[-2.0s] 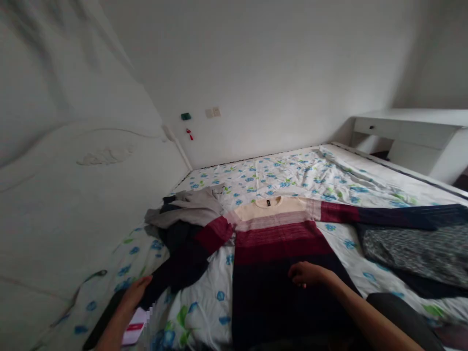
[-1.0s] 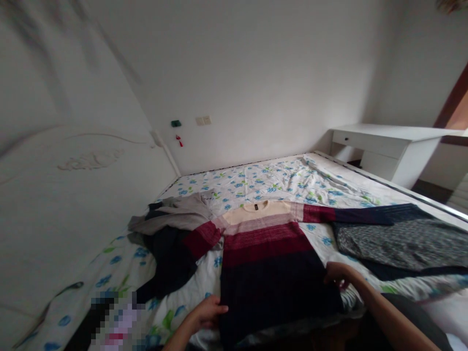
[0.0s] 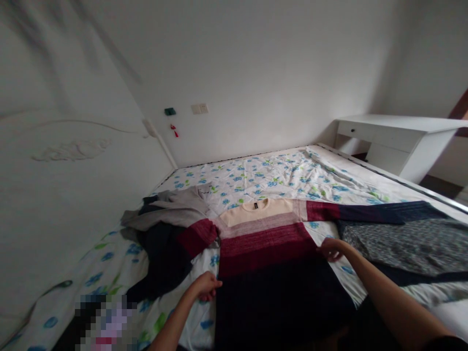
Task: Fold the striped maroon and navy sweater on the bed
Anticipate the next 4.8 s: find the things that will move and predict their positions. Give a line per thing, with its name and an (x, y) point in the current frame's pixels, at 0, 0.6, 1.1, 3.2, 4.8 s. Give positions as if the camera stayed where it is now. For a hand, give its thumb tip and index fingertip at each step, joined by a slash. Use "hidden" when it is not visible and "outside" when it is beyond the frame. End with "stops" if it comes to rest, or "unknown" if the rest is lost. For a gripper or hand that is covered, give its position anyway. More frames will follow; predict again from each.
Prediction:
left hand: (230, 284)/(216, 288) (220, 218)/(219, 216) (219, 209)/(219, 208) (227, 252)/(233, 243) unknown
right hand: (313, 249)/(323, 251) (306, 235)/(307, 235) (305, 232)/(305, 232) unknown

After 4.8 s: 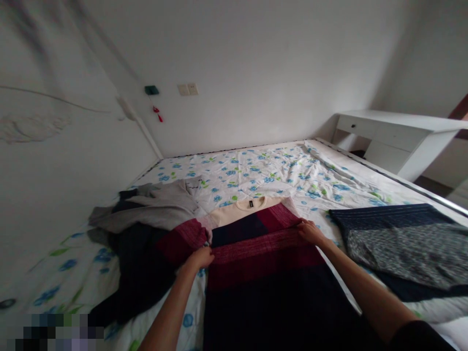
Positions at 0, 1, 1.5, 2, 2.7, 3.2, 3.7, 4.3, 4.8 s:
striped maroon and navy sweater: (265, 268) (268, 279) (270, 272) (264, 269) stops
right hand: (300, 232)/(296, 231) (281, 262)/(275, 258) (286, 245)/(278, 243) (295, 239)/(293, 241) (286, 224)/(286, 218) (292, 212)/(290, 211) (297, 215)/(298, 215) (297, 219)/(295, 211) (294, 215)/(289, 210)

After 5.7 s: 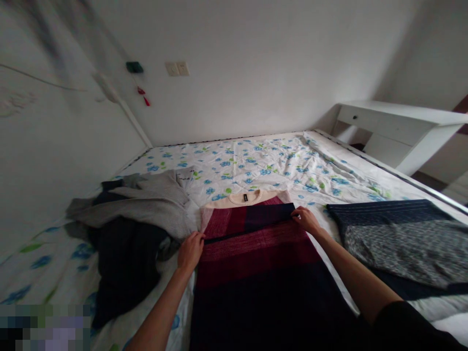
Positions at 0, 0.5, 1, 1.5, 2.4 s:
left hand: (201, 240)/(206, 237) (198, 241)/(202, 235) (173, 247)/(174, 246) (220, 231)/(219, 220) (251, 235)/(252, 222)
right hand: (295, 217)/(290, 216) (294, 217)/(294, 217) (295, 212)/(297, 210) (296, 213)/(297, 211) (260, 233)/(257, 218)

